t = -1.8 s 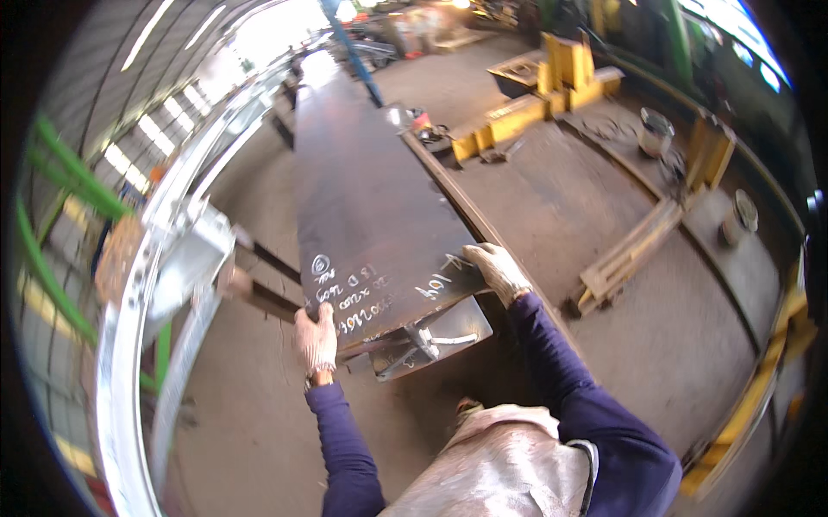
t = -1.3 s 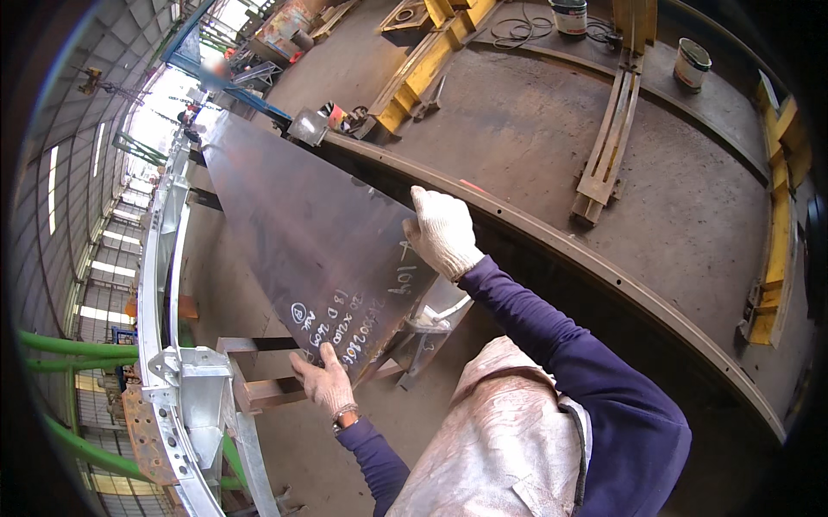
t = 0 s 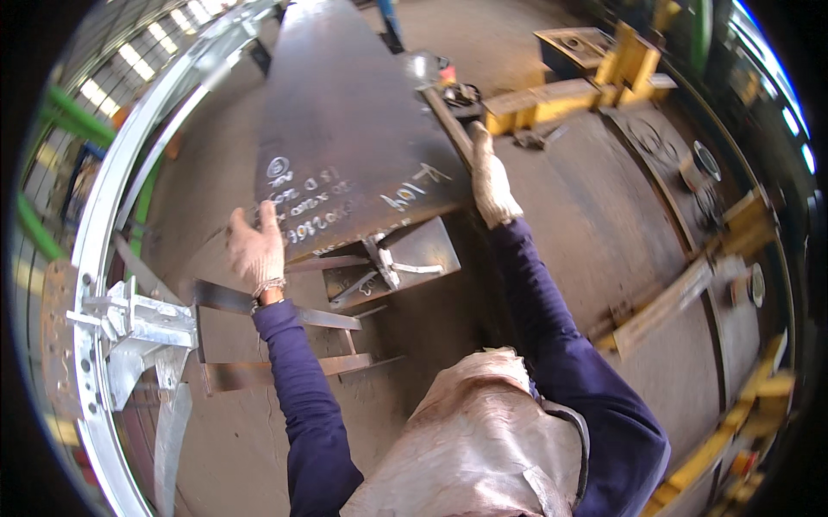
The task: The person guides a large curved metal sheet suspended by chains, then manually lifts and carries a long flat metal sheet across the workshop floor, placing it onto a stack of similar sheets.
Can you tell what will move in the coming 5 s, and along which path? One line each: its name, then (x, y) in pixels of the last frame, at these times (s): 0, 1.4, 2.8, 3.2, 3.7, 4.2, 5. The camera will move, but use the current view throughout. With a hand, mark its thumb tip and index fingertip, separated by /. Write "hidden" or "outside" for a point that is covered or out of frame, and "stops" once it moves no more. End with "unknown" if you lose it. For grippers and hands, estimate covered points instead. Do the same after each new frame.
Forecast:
long steel I-beam with white markings: (343, 129) (323, 71) (304, 86) (310, 94) (316, 107) (317, 110) (307, 117)
left hand: (270, 203)/(240, 211) (278, 91)/(262, 116) (278, 109)/(262, 129) (284, 123)/(274, 144) (283, 124)/(268, 151) (274, 131)/(262, 160) (277, 138)/(276, 160)
right hand: (482, 133)/(478, 130) (381, 44)/(400, 42) (381, 71)/(389, 78) (374, 81)/(387, 88) (366, 83)/(383, 90) (358, 85)/(374, 90) (350, 96)/(363, 103)

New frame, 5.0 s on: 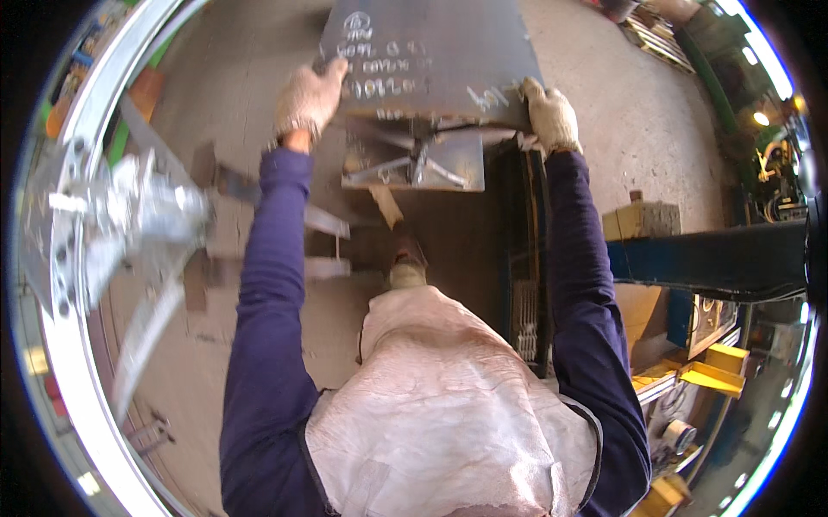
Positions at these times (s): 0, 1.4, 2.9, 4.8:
long steel I-beam with white markings: (430, 54) outside outside outside
left hand: (344, 62)/(327, 86) (354, 71)/(339, 90) (352, 70)/(327, 86) outside
right hand: (525, 84)/(536, 102) (513, 73)/(530, 83) (515, 68)/(521, 79) outside

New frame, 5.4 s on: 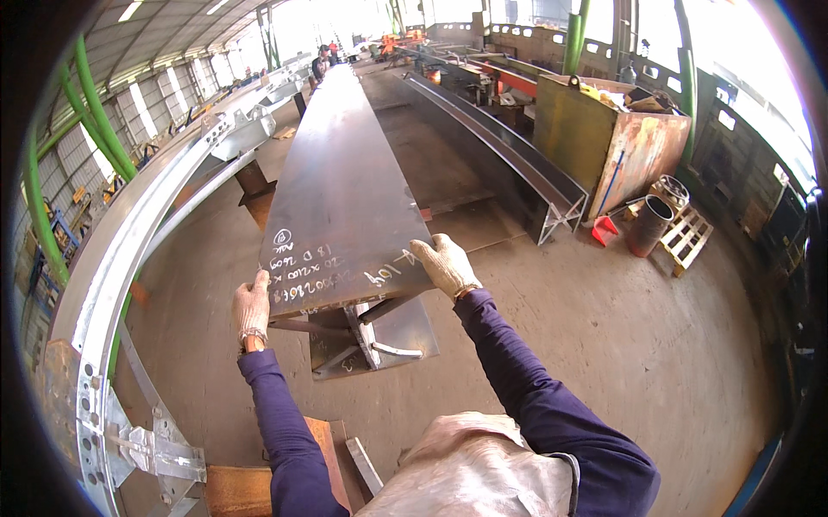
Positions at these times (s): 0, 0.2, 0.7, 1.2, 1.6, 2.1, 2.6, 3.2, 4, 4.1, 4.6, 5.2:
long steel I-beam with white markings: (342, 187) (340, 178) (334, 181) (359, 185) (366, 197) (366, 196) (368, 163) (372, 159) (374, 141) (376, 140) (371, 136) (397, 120)
left hand: (262, 271)/(257, 289) (264, 262)/(258, 280) (265, 246)/(253, 258) (352, 229)/(333, 217) (371, 224)/(344, 215) (346, 220)/(311, 222) (341, 227)/(306, 233) (345, 230)/(310, 237) (351, 233)/(325, 233) (353, 234)/(327, 234) (360, 237)/(333, 235) (378, 223)/(353, 218)
right hand: (414, 243)/(433, 242) (404, 234)/(423, 236) (415, 224)/(419, 226) (516, 435)/(517, 443) (526, 402)/(526, 404) (583, 308)/(584, 314) (588, 324)/(586, 332) (590, 299)/(590, 306) (578, 307)/(580, 315) (575, 304)/(577, 312) (570, 297)/(573, 305) (567, 289)/(571, 296)

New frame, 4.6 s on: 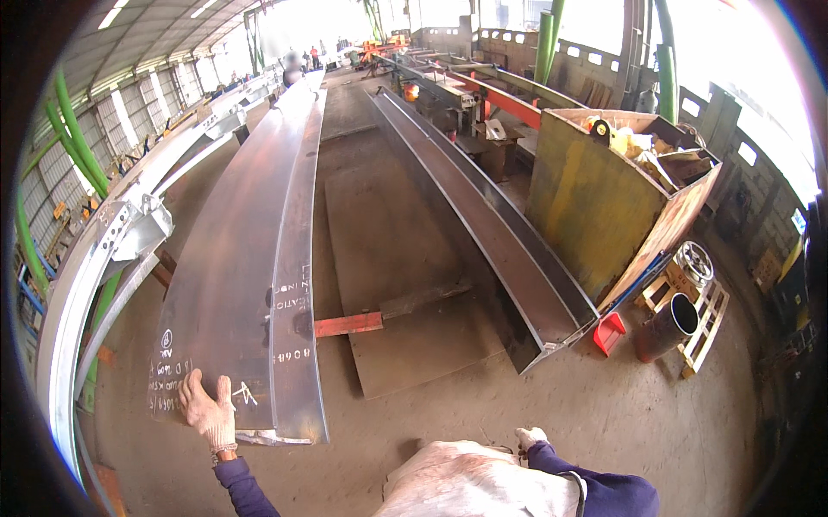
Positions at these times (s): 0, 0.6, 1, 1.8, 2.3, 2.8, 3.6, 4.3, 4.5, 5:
long steel I-beam with white markings: (248, 246) (274, 228) (264, 246) (254, 230) (275, 214) (292, 214) (286, 213) (275, 193) (278, 182) (382, 175)
left hand: (223, 380)/(197, 372) (230, 376)/(204, 367) (181, 366)/(162, 360) (175, 309)/(167, 328) (199, 286)/(187, 308) (234, 286)/(218, 302) (259, 315)/(245, 327) (263, 332)/(250, 339) (267, 336)/(255, 345) (340, 333)/(328, 346)
right hand: (519, 432)/(523, 438) (517, 422)/(523, 428) (389, 384)/(397, 363) (282, 312)/(314, 281) (309, 279)/(334, 265) (344, 274)/(363, 264) (374, 296)/(404, 282) (382, 316)/(384, 311) (376, 316)/(381, 300) (444, 318)/(450, 298)

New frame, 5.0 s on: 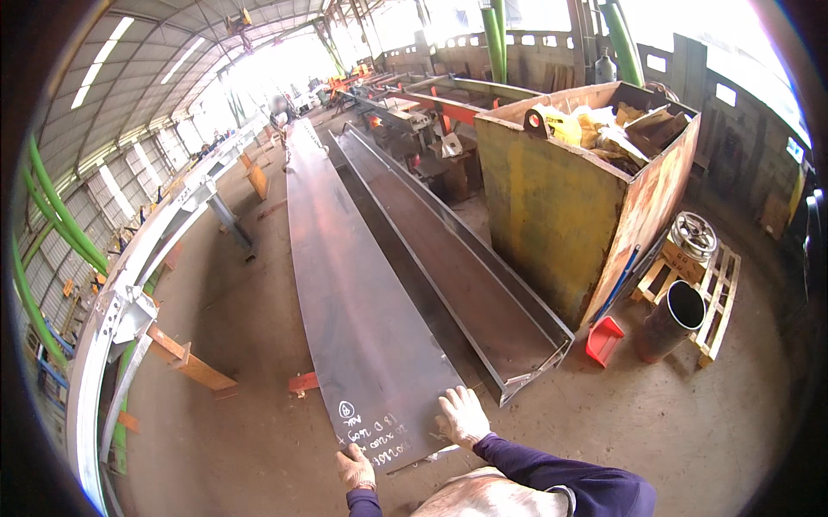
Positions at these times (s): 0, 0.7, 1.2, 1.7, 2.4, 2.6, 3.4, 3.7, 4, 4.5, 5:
long steel I-beam with white markings: (344, 284) (387, 286) (397, 293) (395, 288) (389, 294) (391, 303) (383, 303) (386, 294) (384, 291) (379, 289) (377, 298)
left hand: (345, 446)/(339, 453) (384, 415)/(378, 426) (382, 399)/(377, 411) (377, 392)/(372, 404) (369, 394)/(364, 408) (372, 398)/(367, 412) (380, 413)/(371, 426) (384, 410)/(373, 422) (385, 414)/(376, 425) (385, 412)/(380, 423) (382, 418)/(376, 428)
right hand: (433, 422)/(437, 401) (469, 383)/(472, 366) (464, 370)/(467, 356) (457, 364)/(461, 350) (450, 370)/(454, 358) (451, 374)/(454, 362) (455, 388)/(457, 374) stops

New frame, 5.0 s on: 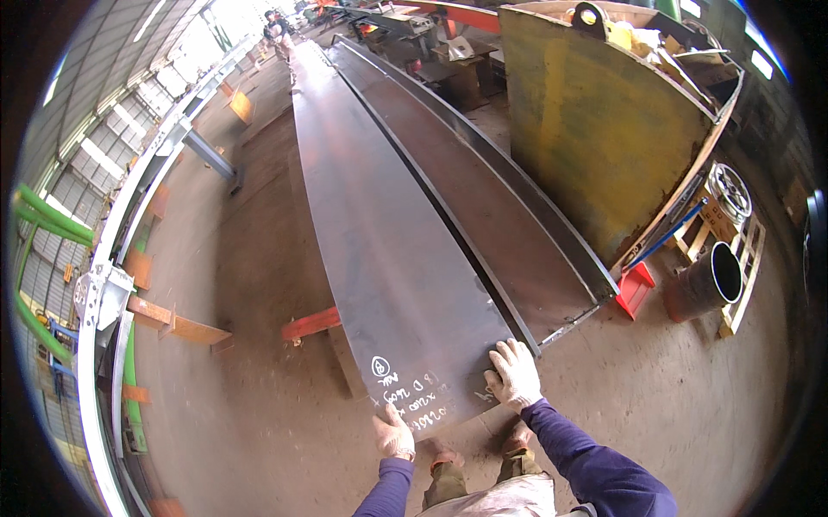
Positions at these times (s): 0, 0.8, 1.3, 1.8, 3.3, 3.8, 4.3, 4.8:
long steel I-beam with white markings: (373, 230) (378, 239) (384, 246) (390, 282) (378, 262) (382, 272) (392, 268) (401, 252)
left hand: (389, 408)/(381, 416) (385, 403)/(376, 412) (381, 405)/(379, 414) (377, 411)/(370, 420) (381, 412)/(374, 421) (380, 412)/(374, 423) (392, 398)/(387, 413) (418, 389)/(413, 403)
right hand: (491, 375)/(495, 354) (484, 372)/(487, 352) (479, 378)/(481, 358) (533, 337)/(564, 321) (495, 388)/(488, 390) (495, 387)/(494, 399) (508, 371)/(509, 382) (530, 400)/(536, 400)

